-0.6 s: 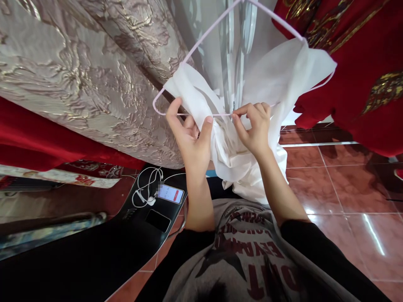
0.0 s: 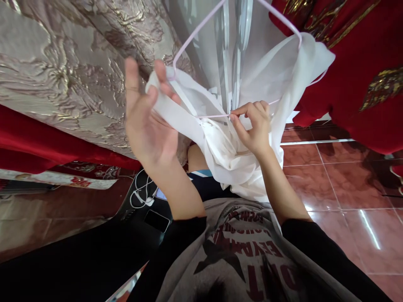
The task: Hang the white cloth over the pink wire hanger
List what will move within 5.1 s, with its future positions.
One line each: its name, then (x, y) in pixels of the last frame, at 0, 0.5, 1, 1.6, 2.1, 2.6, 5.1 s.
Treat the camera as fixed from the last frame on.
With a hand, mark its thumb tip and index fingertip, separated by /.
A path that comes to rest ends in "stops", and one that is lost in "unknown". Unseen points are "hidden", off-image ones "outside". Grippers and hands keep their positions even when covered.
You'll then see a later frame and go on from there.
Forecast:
white cloth: (242, 156) (244, 158) (248, 148) (249, 149) (250, 150) (242, 156) (246, 150)
pink wire hanger: (238, 67) (235, 66) (228, 62) (229, 62) (231, 60) (236, 63) (248, 50)
left hand: (152, 88)/(130, 64) (177, 121)/(182, 110) (182, 112)/(196, 118) (182, 110)/(196, 119) (182, 109)/(193, 118) (191, 111)/(202, 119) (185, 82)/(177, 97)
right hand: (232, 116)/(233, 117) (229, 117)/(230, 118) (294, 89)/(328, 57) (313, 70)/(313, 78) outside (244, 104)/(244, 106) (323, 25)/(344, 14)

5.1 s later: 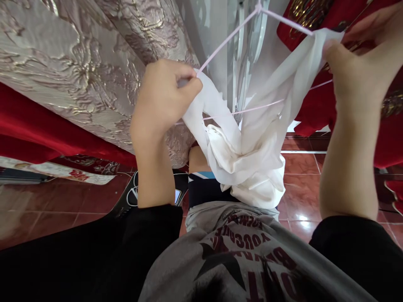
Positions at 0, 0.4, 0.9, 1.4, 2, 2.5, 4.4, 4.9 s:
white cloth: (251, 155) (251, 157) (248, 161) (247, 161) (247, 164) (249, 156) (253, 161) (247, 164)
pink wire hanger: (259, 67) (258, 73) (256, 76) (253, 75) (249, 79) (245, 76) (256, 73) (259, 75)
left hand: (199, 89)/(192, 102) (206, 88)/(198, 102) (233, 143)/(200, 116) (198, 103)/(170, 73) (170, 128)/(163, 114) (194, 118)/(201, 129) (198, 115)/(203, 129) (204, 121)/(208, 126)
right hand: (325, 50)/(343, 43) (252, 119)/(243, 111) (239, 124)/(237, 125) (240, 124)/(237, 126) (237, 125)/(234, 126) (252, 127)/(248, 120) (396, 97)/(367, 86) (255, 111)/(252, 112)

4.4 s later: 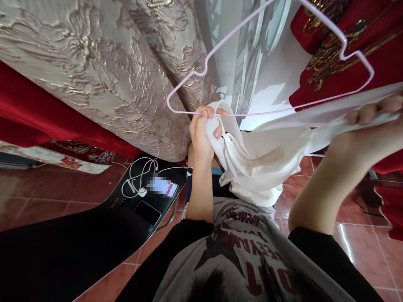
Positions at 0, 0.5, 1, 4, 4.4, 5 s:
white cloth: (258, 158) (252, 160) (245, 154) (245, 152) (247, 159) (259, 150)
pink wire hanger: (274, 64) (275, 67) (274, 68) (265, 69) (258, 68) (267, 66)
left hand: (206, 106)/(209, 121) (212, 113)/(215, 118) (165, 97)/(167, 75) (156, 77)/(137, 38) (196, 122)/(190, 116) (217, 109)/(210, 111)
right hand: outside/(386, 89) (265, 107)/(261, 108) (267, 109)/(262, 106) (252, 115)/(245, 114) (248, 118)/(238, 114) (308, 107)/(376, 74)

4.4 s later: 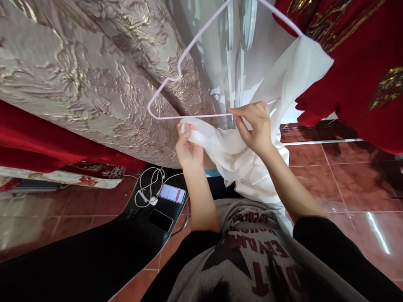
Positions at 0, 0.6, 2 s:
white cloth: (246, 158) (252, 148) (257, 151)
pink wire hanger: (239, 65) (244, 63) (248, 66)
left hand: (190, 128)/(183, 123) (203, 113)/(197, 117) (202, 112)/(195, 115)
right hand: (238, 117)/(228, 114) (297, 96)/(366, 48) outside/(383, 49)

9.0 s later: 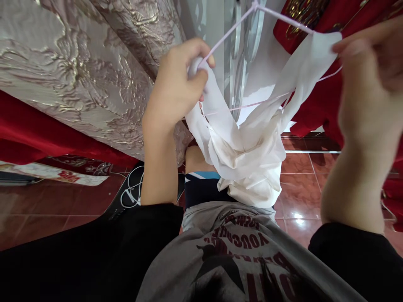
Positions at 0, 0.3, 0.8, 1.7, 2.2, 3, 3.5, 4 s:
white cloth: (249, 151) (249, 154) (236, 158) (237, 155) (248, 155) (250, 154) (250, 157) (255, 153)
pink wire hanger: (257, 67) (254, 67) (246, 74) (246, 74) (242, 75) (240, 74) (240, 75) (245, 75)
left hand: (200, 83)/(205, 65) (190, 69)/(202, 57) (206, 125)/(200, 125) (139, 111)/(136, 96) (199, 116)/(208, 123) (200, 116)/(207, 123) (195, 116)/(203, 123) (199, 117)/(208, 124)

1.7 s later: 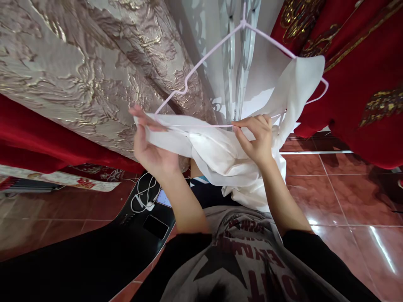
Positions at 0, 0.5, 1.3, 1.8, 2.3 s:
white cloth: (238, 159) (248, 160) (251, 159) (250, 161) (256, 157)
left hand: (145, 124)/(142, 109) (199, 124)/(208, 130) (200, 125)/(207, 130) (195, 124)/(204, 130) (199, 125)/(208, 131)
right hand: (235, 128)/(232, 128) (263, 123)/(262, 113) (274, 132)/(275, 129) (291, 112)/(287, 135) (400, 48)/(371, 58)

